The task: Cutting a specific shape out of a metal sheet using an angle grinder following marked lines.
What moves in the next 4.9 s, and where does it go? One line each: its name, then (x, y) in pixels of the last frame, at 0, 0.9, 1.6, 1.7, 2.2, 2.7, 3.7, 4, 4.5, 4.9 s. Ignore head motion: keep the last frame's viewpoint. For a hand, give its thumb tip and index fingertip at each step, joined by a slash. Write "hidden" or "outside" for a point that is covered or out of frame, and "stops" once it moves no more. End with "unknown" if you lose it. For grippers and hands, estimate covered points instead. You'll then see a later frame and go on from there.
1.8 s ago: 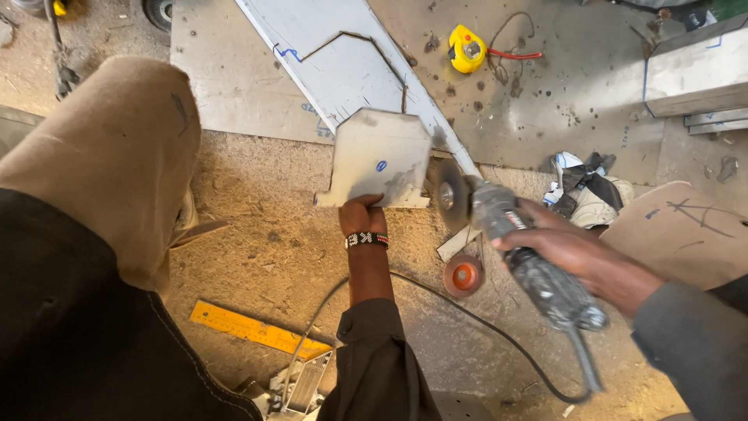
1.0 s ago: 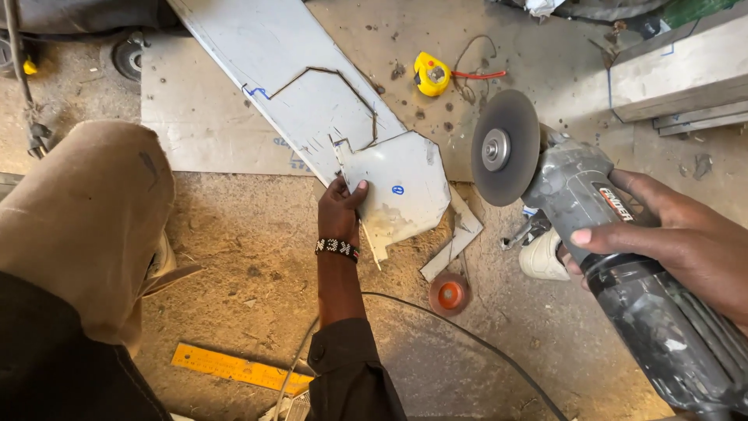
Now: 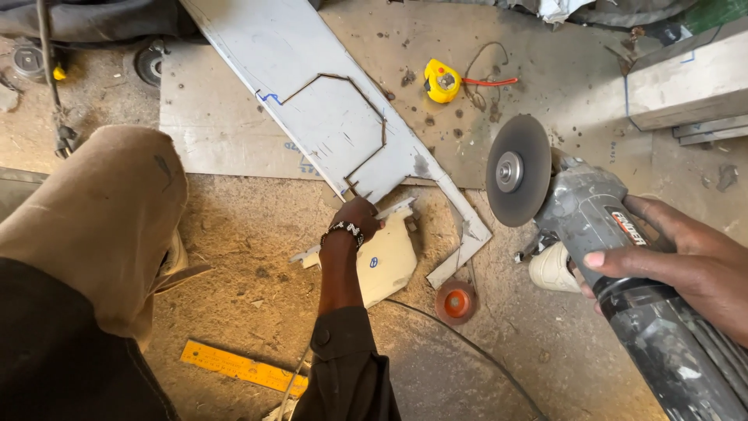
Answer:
grey angle grinder: (608, 243) (607, 258) (656, 250) (669, 243) (697, 230) (634, 252) (653, 283) (655, 291) (627, 301) (610, 288)
small octagonal metal cut-out: (374, 257) (373, 278) stops
long metal sheet with cut outline: (313, 98) (315, 95) (312, 60) (331, 64) (474, 11) (527, 70) (477, 158) (420, 187) (414, 198) (404, 179)
left hand: (381, 222)/(377, 217) (332, 163)/(314, 173) (338, 139)/(312, 109) (337, 165)/(312, 123) (388, 126)/(384, 59) (402, 59)/(441, 18) (423, 113)/(451, 88) (390, 98)/(415, 85) (394, 117)/(417, 112) (361, 193)/(347, 197)
right hand: (581, 253)/(580, 208) (580, 256)/(575, 221) (637, 242)/(619, 208) (655, 237)/(632, 203) (691, 244)/(676, 184) (639, 262)/(613, 227) (657, 299)/(636, 238) (659, 312)/(645, 241) (629, 318)/(626, 260) (606, 304)/(614, 244)

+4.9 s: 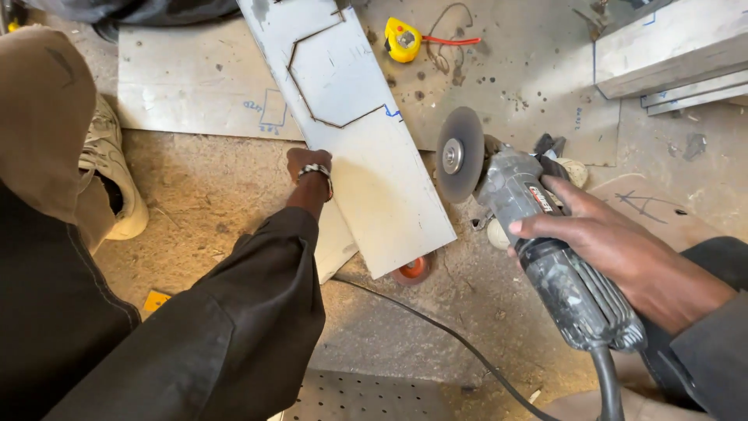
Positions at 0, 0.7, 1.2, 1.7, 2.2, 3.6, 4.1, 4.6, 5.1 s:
grey angle grinder: (535, 220) (443, 147) (445, 158) (448, 161) (444, 163) (434, 158) (432, 157) (428, 160) (439, 148)
long metal sheet with cut outline: (356, 134) (327, 145) (322, 146) (323, 149) (321, 149) (323, 150) (325, 150) stops
left hand: (322, 155)/(309, 161) (314, 169)/(292, 177) (312, 168)/(290, 181) (311, 170)/(290, 181) (311, 169)/(290, 181) (313, 170)/(288, 181) stops
right hand: (524, 230)/(546, 180) (428, 157)/(429, 108) (431, 167)/(440, 121) (435, 170)/(441, 124) (429, 171)/(437, 128) (422, 167)/(431, 125) (420, 168)/(429, 125) (414, 169)/(422, 126) (428, 157)/(430, 117)

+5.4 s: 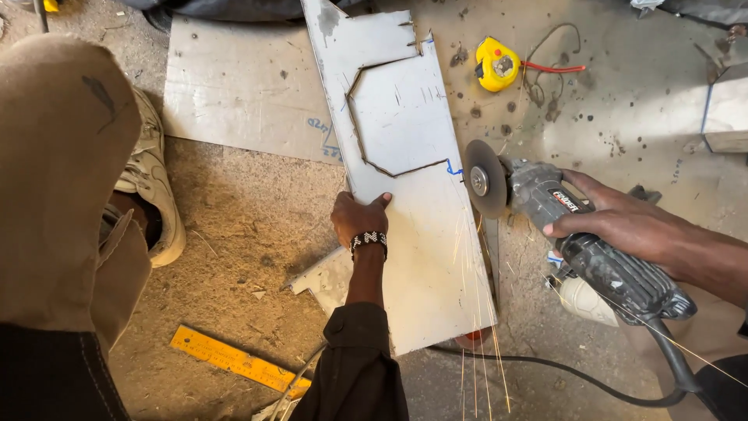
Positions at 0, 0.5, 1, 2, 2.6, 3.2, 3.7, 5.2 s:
grey angle grinder: (563, 219) (561, 219) (553, 218) (549, 220) (561, 208) (550, 218) (553, 214) (538, 209)
right hand: (554, 232)/(556, 176) (551, 233)/(550, 182) (540, 231)/(556, 176) (539, 233)/(547, 178) (554, 219)/(565, 165) (542, 229)/(551, 176) (545, 227)/(540, 177) (526, 222)/(521, 183)

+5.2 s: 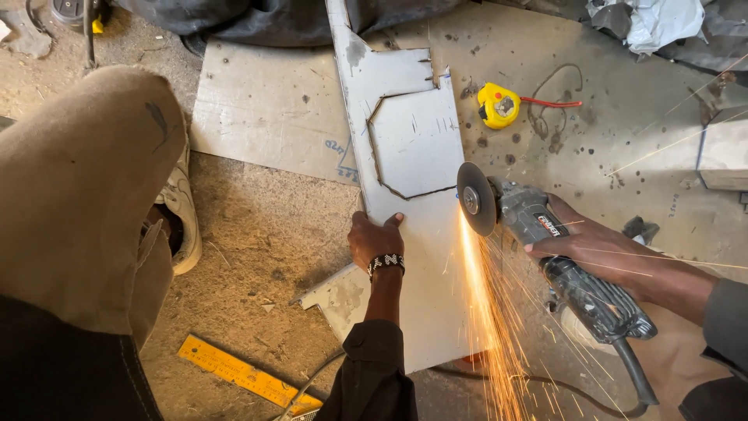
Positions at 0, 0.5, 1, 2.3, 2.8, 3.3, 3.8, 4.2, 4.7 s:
grey angle grinder: (545, 240) (539, 237) (537, 243) (534, 246) (531, 246) (551, 242) (545, 251) (544, 250) (584, 224)
left hand: (399, 216)/(371, 223) (397, 215)/(370, 221) (395, 216)/(372, 223) (393, 215)/(370, 224) (391, 213)/(368, 223) (398, 218)/(369, 222) (370, 207)/(375, 218) (365, 209)/(374, 215) (368, 222)/(381, 229)
right hand: (533, 252)/(529, 214) (527, 248)/(543, 195) (524, 255)/(549, 208) (523, 258)/(534, 207) (518, 257)/(537, 204) (542, 251)/(558, 202) (538, 261)/(550, 206) (534, 261)/(548, 206) (577, 230)/(603, 176)

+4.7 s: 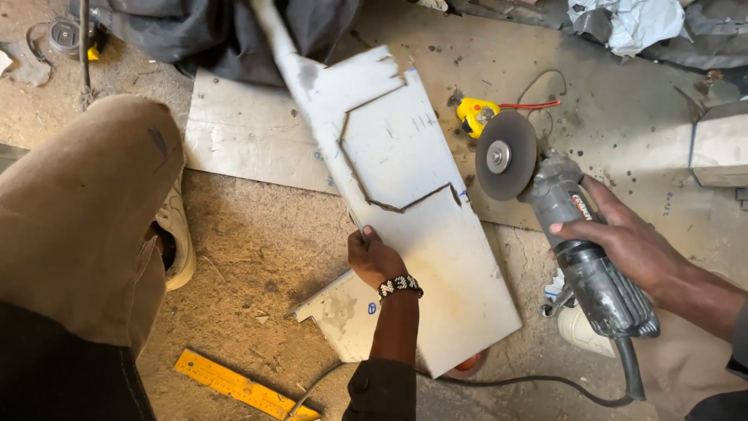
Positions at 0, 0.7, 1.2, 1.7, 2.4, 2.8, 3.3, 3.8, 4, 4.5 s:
grey angle grinder: (570, 222) (612, 223) (650, 217) (640, 202) (618, 203) (609, 219) (609, 222) (607, 225) stops
long metal sheet with cut outline: (407, 206) (414, 200) (432, 184) (464, 103) (464, 138) (464, 145) (466, 157) stops
left hand: (364, 229)/(378, 236) (399, 134)/(403, 107) (404, 144)/(415, 111) (415, 100)/(428, 71) (446, 107)/(448, 83) (447, 112)/(443, 94) (452, 126)/(442, 109) (452, 128)/(426, 107) (452, 129)/(429, 106) (454, 128)/(437, 107)
right hand: (562, 229)/(587, 175) (604, 234)/(628, 174) (645, 225)/(665, 163) (628, 215)/(657, 117) (606, 208)/(642, 134) (600, 223)/(618, 164) (599, 228)/(612, 166) (596, 229)/(599, 179) stops

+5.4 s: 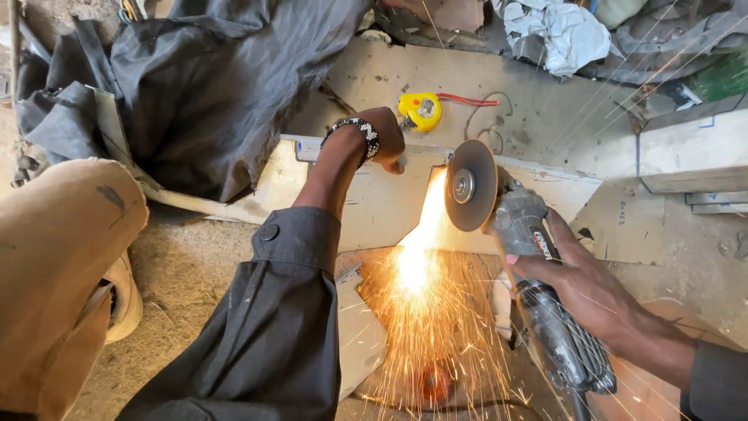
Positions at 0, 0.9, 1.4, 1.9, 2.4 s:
grey angle grinder: (532, 255) (526, 271) (530, 264) (529, 263) (532, 272)
left hand: (397, 171)/(379, 150) (399, 175)/(377, 157) (394, 179)/(379, 164) (390, 181)/(399, 160) (375, 176)/(389, 154)
right hand: (518, 265)/(547, 210) (511, 281)/(525, 218) (513, 274)/(544, 209) (514, 276)/(545, 210) (518, 281)/(547, 214)

